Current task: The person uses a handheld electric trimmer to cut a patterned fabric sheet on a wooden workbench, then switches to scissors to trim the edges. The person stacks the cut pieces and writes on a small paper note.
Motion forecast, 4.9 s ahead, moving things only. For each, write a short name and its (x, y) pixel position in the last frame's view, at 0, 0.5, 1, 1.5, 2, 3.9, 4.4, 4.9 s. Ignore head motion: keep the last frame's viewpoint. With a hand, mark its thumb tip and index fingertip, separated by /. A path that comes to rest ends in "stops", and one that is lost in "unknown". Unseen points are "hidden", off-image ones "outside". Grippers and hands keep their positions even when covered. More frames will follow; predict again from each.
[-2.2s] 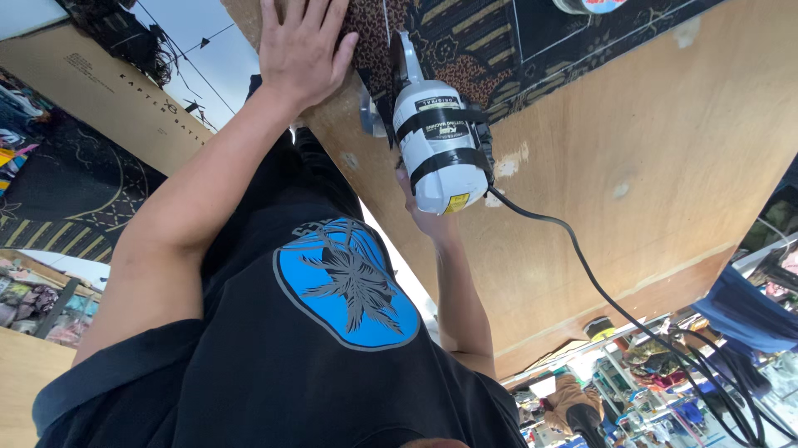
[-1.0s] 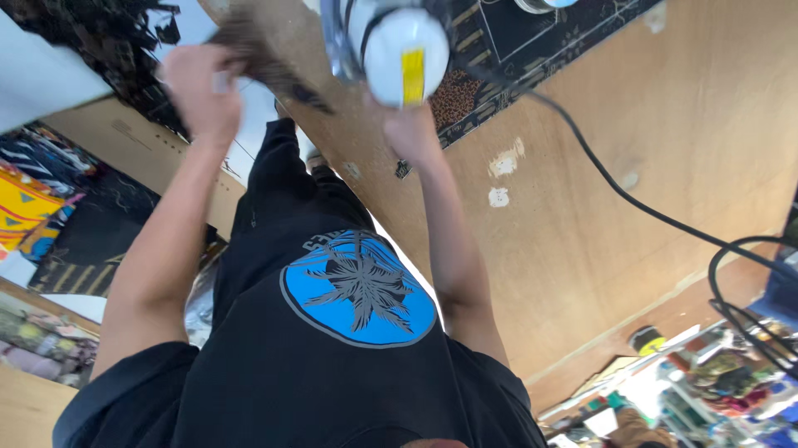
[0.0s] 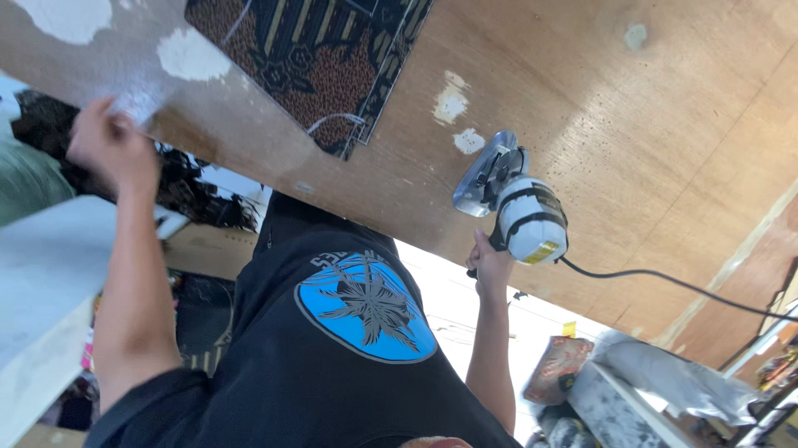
white electric fabric cutter: (517, 205) (466, 186) (465, 178) (431, 195) (325, 237) (193, 103) (222, 75) (247, 43)
dark patterned fabric panel: (318, 60) (318, 60) (318, 60) (318, 60) outside hidden outside outside
right hand: (478, 231)/(480, 247) (419, 208)/(421, 217) (415, 204)/(416, 218) (384, 216)/(384, 234) (276, 235)/(266, 248) (130, 93)/(139, 102) (158, 72)/(150, 91) (181, 47)/(182, 64)

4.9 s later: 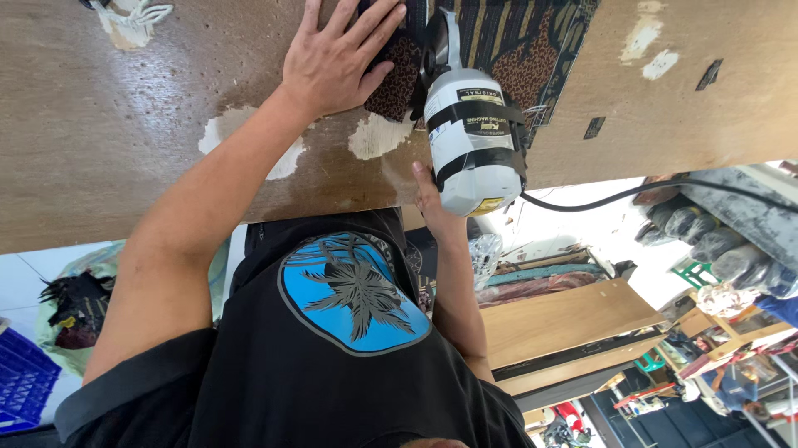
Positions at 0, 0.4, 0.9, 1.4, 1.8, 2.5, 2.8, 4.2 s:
white electric fabric cutter: (471, 131) (489, 105) (510, 71) (521, 41) (524, 14) outside outside (359, 15)
dark patterned fabric panel: (524, 52) (496, 57) stops
curved patterned fabric offcut: (394, 77) (395, 69) (394, 64) (393, 63) (390, 64) (383, 64) (354, 74) hidden
left hand: (382, 62)/(389, 13) (382, 63)/(389, 12) (387, 62)/(395, 8) (387, 61)/(399, 6) (387, 61)/(394, 8) (385, 66)/(389, 15) (340, 106)/(353, 88) (403, 148)/(389, 147)
right hand: (416, 164)/(423, 178) (435, 145)/(443, 157) (463, 121)/(473, 132) (493, 97)/(499, 85) (504, 76)/(507, 57) (473, 28)/outside (433, 33)/(421, 7) (386, 97)/(397, 25)

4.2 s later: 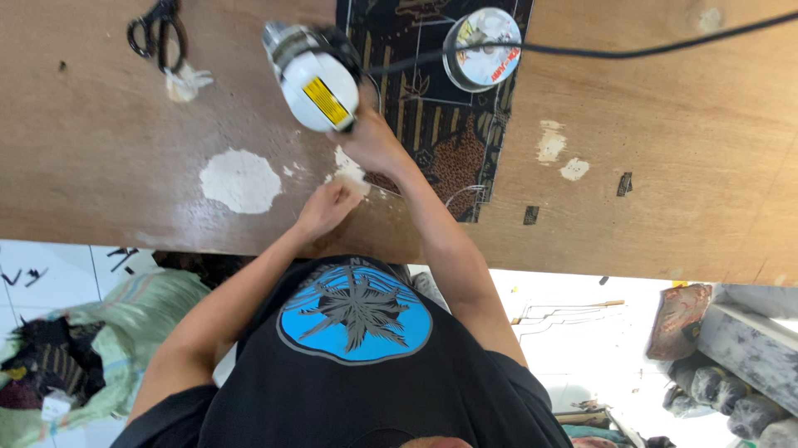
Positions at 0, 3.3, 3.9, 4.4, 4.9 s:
white electric fabric cutter: (315, 80) (363, 85) (373, 14) outside outside
right hand: (330, 134)/(344, 93) (315, 110)/(320, 127) (322, 53)/(326, 65) outside/(324, 20) outside

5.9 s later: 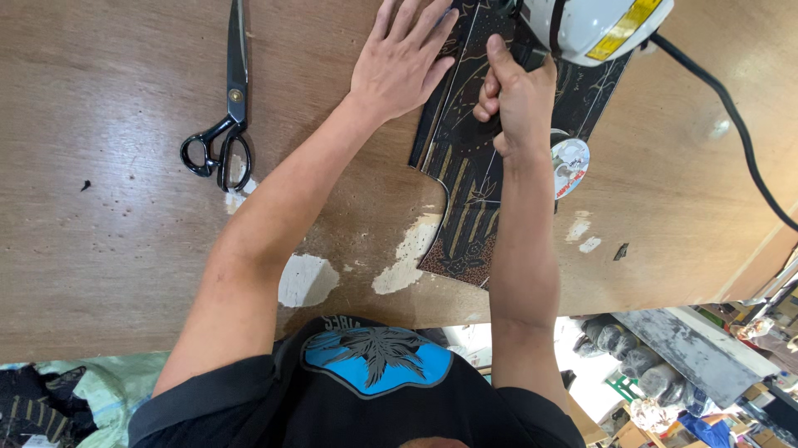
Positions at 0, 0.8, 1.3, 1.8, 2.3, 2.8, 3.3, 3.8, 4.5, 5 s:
white electric fabric cutter: (586, 22) (518, 52) (490, 112) (466, 162) (446, 205) (436, 291) (620, 323) (653, 337) (646, 323) (685, 314)
dark patterned fabric panel: (474, 143) (498, 118) (490, 110) (519, 187) stops
long dark fabric strip: (429, 115) (431, 116) (432, 119) (381, 230) (171, 443) hidden hidden hidden hidden hidden
left hand: (444, 58)/(445, 12) (445, 67)/(457, 20) (449, 70)/(458, 27) (320, 239)/(329, 237) (192, 400)/(184, 384) (309, 363)/(308, 351) (527, 252)/(526, 237) (568, 170)/(564, 160) (640, 274)/(654, 262) (525, 324)/(538, 318)
right hand: (495, 36)/(498, 55) outside unknown

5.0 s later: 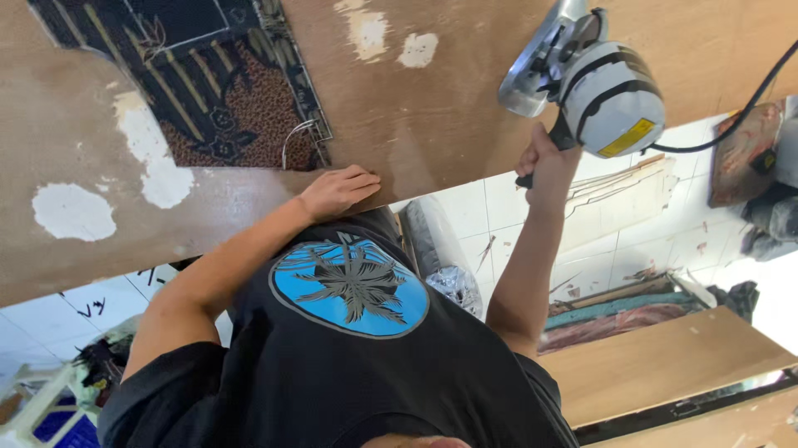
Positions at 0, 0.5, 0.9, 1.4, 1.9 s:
white electric fabric cutter: (596, 90) (586, 77) (522, 110) (447, 123) (423, 140)
dark patterned fabric panel: (199, 68) (199, 68) (199, 108) (143, 100) hidden
left hand: (357, 200)/(375, 187) (224, 275)/(221, 263) (272, 183)/(273, 167) (234, 208)/(242, 200) unknown
right hand: (537, 125)/(541, 140) (530, 115)/(535, 133) (476, 148)/(483, 165) (414, 162)/(421, 188) (389, 175)/(396, 200)

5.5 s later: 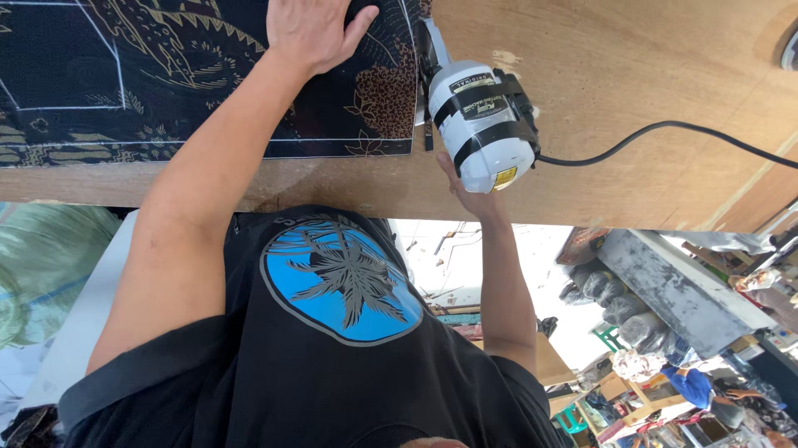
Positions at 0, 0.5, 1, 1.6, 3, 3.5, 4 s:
white electric fabric cutter: (479, 122) (479, 77) (469, 31) outside (750, 18) (704, 65) (704, 65)
dark patterned fabric panel: hidden hidden (194, 74) (194, 72) (142, 45) (142, 45) (153, 27)
narrow patterned fabric strip: (428, 131) (428, 131) (428, 131) (428, 131) (248, 223) (43, 326) hidden
right hand: (439, 154)/(448, 170) (442, 126)/(453, 143) (425, 90)/(436, 104) (409, 37)/(416, 59) (654, 43)/(657, 59) (598, 123)/(666, 125) (386, 102)/(415, 86)

